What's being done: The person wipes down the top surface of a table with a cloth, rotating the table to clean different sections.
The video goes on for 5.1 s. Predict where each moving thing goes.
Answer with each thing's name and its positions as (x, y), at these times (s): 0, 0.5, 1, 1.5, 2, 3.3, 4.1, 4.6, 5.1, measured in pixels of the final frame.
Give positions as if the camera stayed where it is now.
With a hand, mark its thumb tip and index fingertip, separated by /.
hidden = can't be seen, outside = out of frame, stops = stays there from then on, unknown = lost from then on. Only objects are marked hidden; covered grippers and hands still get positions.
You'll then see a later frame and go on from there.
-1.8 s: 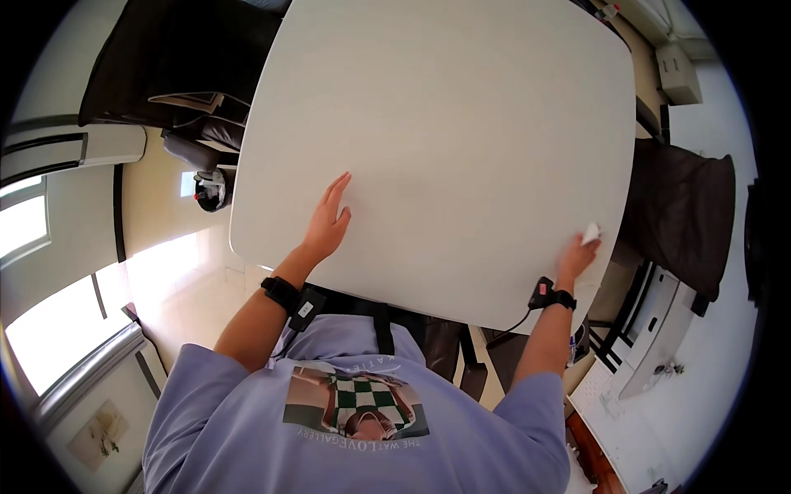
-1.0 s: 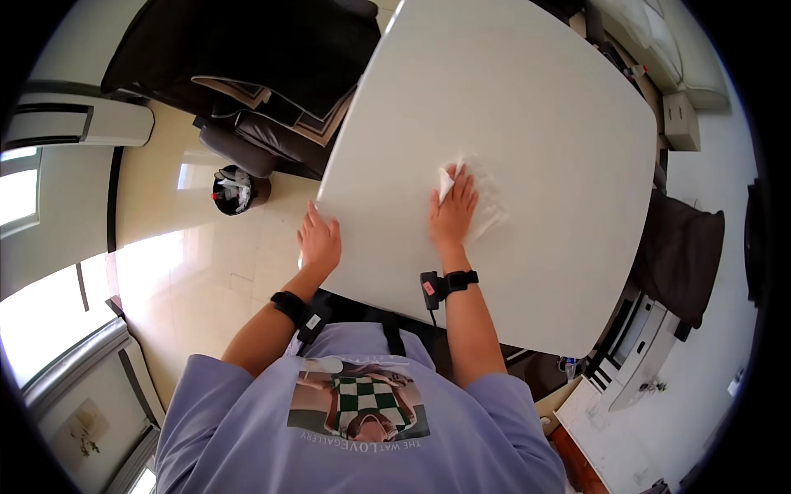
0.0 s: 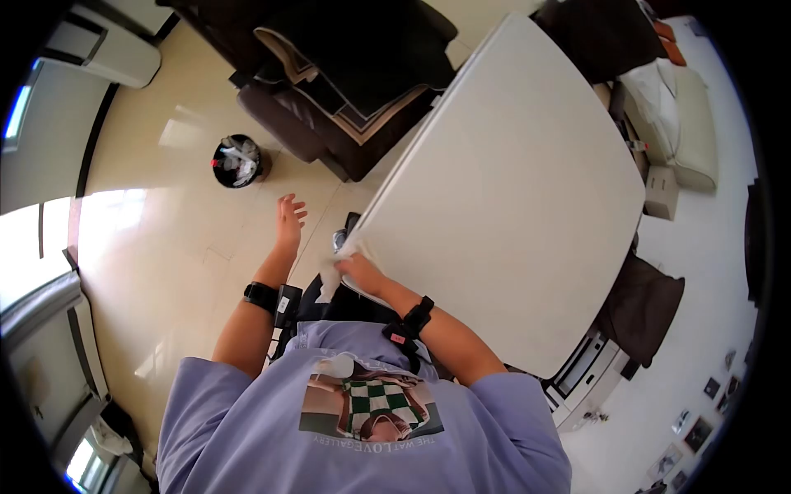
white cleaning cloth: (342, 263) (520, 297) (602, 343) (595, 309) (595, 305) (528, 193) (427, 130) (517, 223) (612, 306)
left hand: (286, 197)/(293, 194) (366, 197)/(356, 184) (354, 187)/(342, 179) (418, 186)/(400, 165) (565, 265)/(573, 244) (521, 219)/(527, 207) (435, 156)/(442, 132) (512, 181)/(522, 156) (558, 255)/(565, 237)
right hand: (335, 273)/(337, 268) (542, 293)/(530, 279) (609, 349)/(606, 338) (593, 306)/(592, 311) (589, 289)/(601, 287) (499, 188)/(519, 172) (409, 142)/(403, 129) (550, 236)/(541, 221) (624, 318)/(623, 308)

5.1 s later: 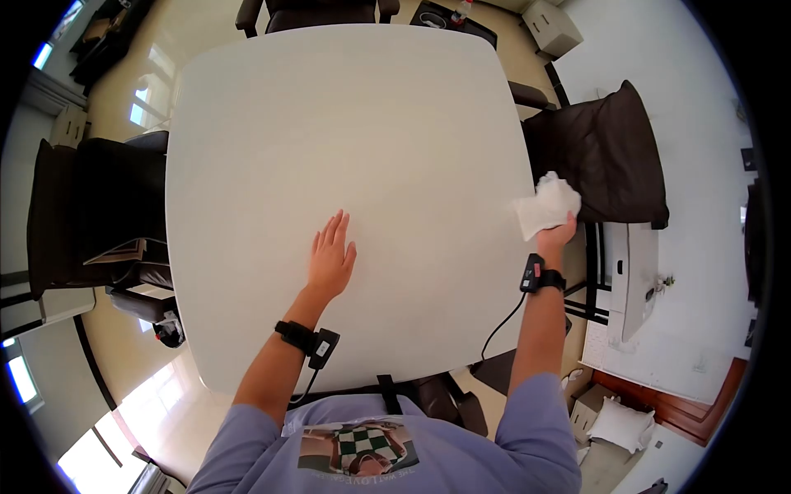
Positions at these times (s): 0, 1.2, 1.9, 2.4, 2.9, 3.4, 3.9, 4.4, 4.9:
white cleaning cloth: (548, 206) (437, 176) (191, 236) (143, 295) (273, 299) (210, 336) (196, 348) (193, 239) (239, 41)
left hand: (351, 249)/(346, 220) (330, 252)/(318, 218) (166, 299)/(151, 288) (180, 337)/(177, 325) (175, 355)/(176, 343) (134, 341)/(142, 328) (113, 320)/(119, 311) (129, 319)/(135, 302) (147, 291)/(155, 260)
right hand: (575, 208)/(568, 193) (406, 190)/(414, 161) (179, 259)/(168, 233) (158, 281)/(152, 282) (308, 296)/(287, 276) (220, 344)/(211, 318) (217, 378)/(207, 352) (201, 237)/(202, 211) (227, 44)/(241, 46)

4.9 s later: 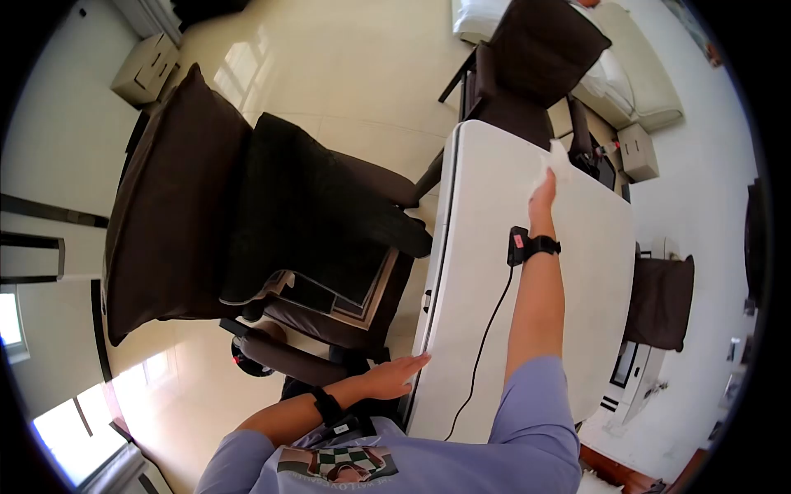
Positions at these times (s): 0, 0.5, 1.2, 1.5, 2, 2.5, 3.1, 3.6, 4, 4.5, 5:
white cleaning cloth: (552, 164) (483, 164) (435, 371) (413, 434) (422, 463) (418, 442) (519, 419) (488, 421) (412, 454) (404, 454) (440, 451)
left hand: (407, 386)/(427, 356) (392, 371)/(402, 336) (355, 435)/(367, 408) (344, 448)/(356, 425) (345, 455)/(359, 442) (383, 425)/(380, 407) (402, 414)/(395, 402) (400, 419)/(396, 406) (378, 428)/(380, 415) (388, 433)/(388, 419) (397, 437)/(394, 422)
right hand: (548, 163)/(539, 160) (460, 177)/(464, 162) (409, 388)/(411, 373) (391, 449)/(395, 437) (439, 459)/(431, 452) (405, 455)/(405, 444) (520, 428)/(530, 415) (462, 430)/(478, 417) (420, 472)/(416, 463) (397, 471)/(394, 461) (439, 465)/(441, 456)

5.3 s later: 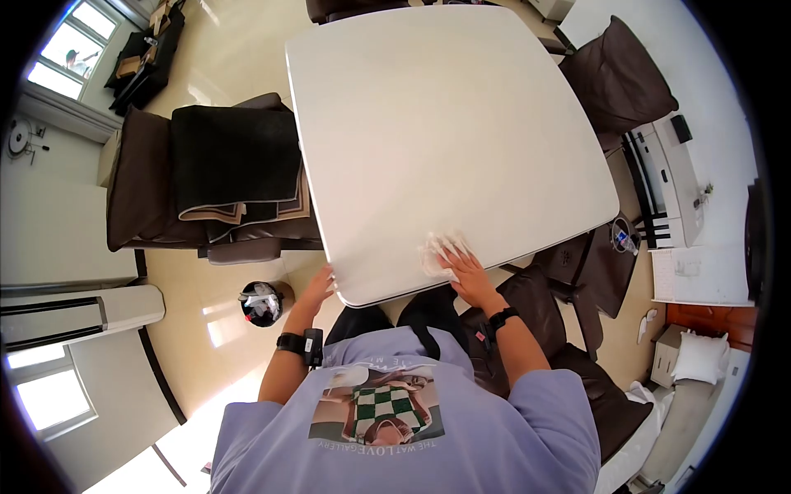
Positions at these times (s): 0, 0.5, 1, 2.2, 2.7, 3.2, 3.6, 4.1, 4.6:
white cleaning cloth: (444, 253) (524, 218) (585, 187) (602, 166) (568, 174) (493, 189) (392, 205) (291, 273) (269, 192)
left hand: (326, 266)/(328, 266) (352, 264)/(320, 257) (472, 212)/(466, 183) (415, 224)/(411, 206) (399, 229)/(395, 215) (342, 255)/(339, 240) (300, 281)/(299, 270) (272, 310)/(270, 299) (278, 307)/(276, 298)
right hand: (454, 280)/(441, 255) (530, 241)/(524, 215) (585, 203)/(584, 182) (595, 174)/(602, 168) (550, 186)/(551, 169) (468, 206)/(470, 186) (373, 231)/(366, 210) (306, 258)/(307, 258) (276, 209)/(272, 190)

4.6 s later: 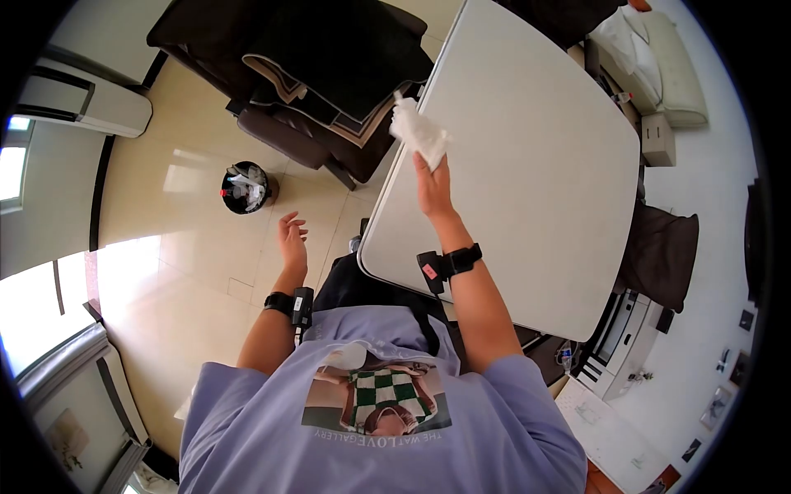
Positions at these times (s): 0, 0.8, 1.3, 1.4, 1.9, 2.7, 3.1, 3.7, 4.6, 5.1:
white cleaning cloth: (419, 131) (381, 230) (472, 287) (492, 291) (561, 313) (607, 291) (545, 219) (428, 209) (493, 241) (556, 274)
left hand: (294, 224)/(297, 213) (320, 214)/(325, 206) (404, 234)/(408, 212) (434, 239)/(440, 214) (513, 250)/(528, 231) (500, 238)/(508, 228) (456, 246)/(461, 237) (375, 213)/(378, 200) (449, 223)/(457, 208) (508, 239)/(514, 227)
right hand: (415, 154)/(419, 130) (375, 270)/(373, 254) (476, 314)/(472, 299) (495, 318)/(494, 301) (553, 326)/(559, 312) (614, 304)/(611, 289) (562, 224)/(546, 212) (407, 238)/(406, 200) (482, 255)/(483, 232) (547, 281)/(551, 263)

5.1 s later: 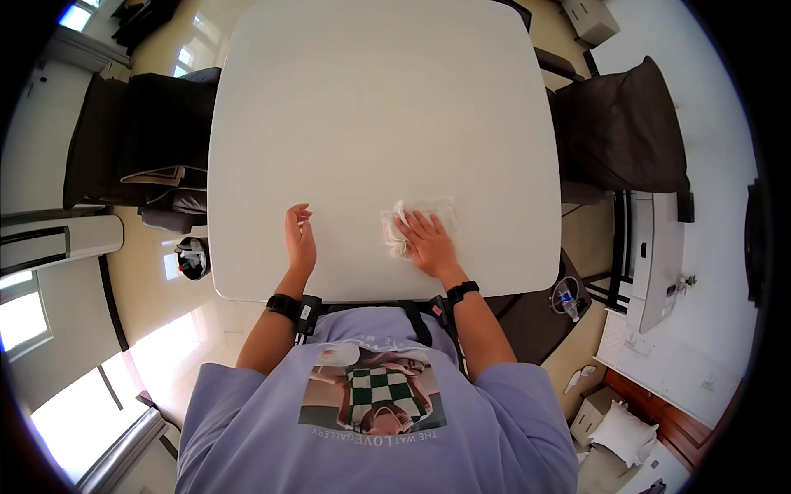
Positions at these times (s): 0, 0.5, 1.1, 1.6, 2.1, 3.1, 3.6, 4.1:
white cleaning cloth: (418, 227) (490, 212) (564, 222) (440, 155) (202, 181) (234, 188) (291, 178) (365, 164)
left hand: (306, 223)/(308, 207) (341, 224)/(346, 208) (330, 221)/(336, 207) (270, 220)/(272, 206) (191, 212)/(181, 196) (249, 196)/(231, 181) (310, 187)/(287, 169) unknown
right hand: (409, 242)/(398, 219) (481, 224)/(478, 201) (568, 235)/(573, 229) (451, 143)/(438, 121) (205, 198)/(194, 175) (238, 206)/(229, 181) (296, 198)/(286, 170) (369, 182)/(365, 153)

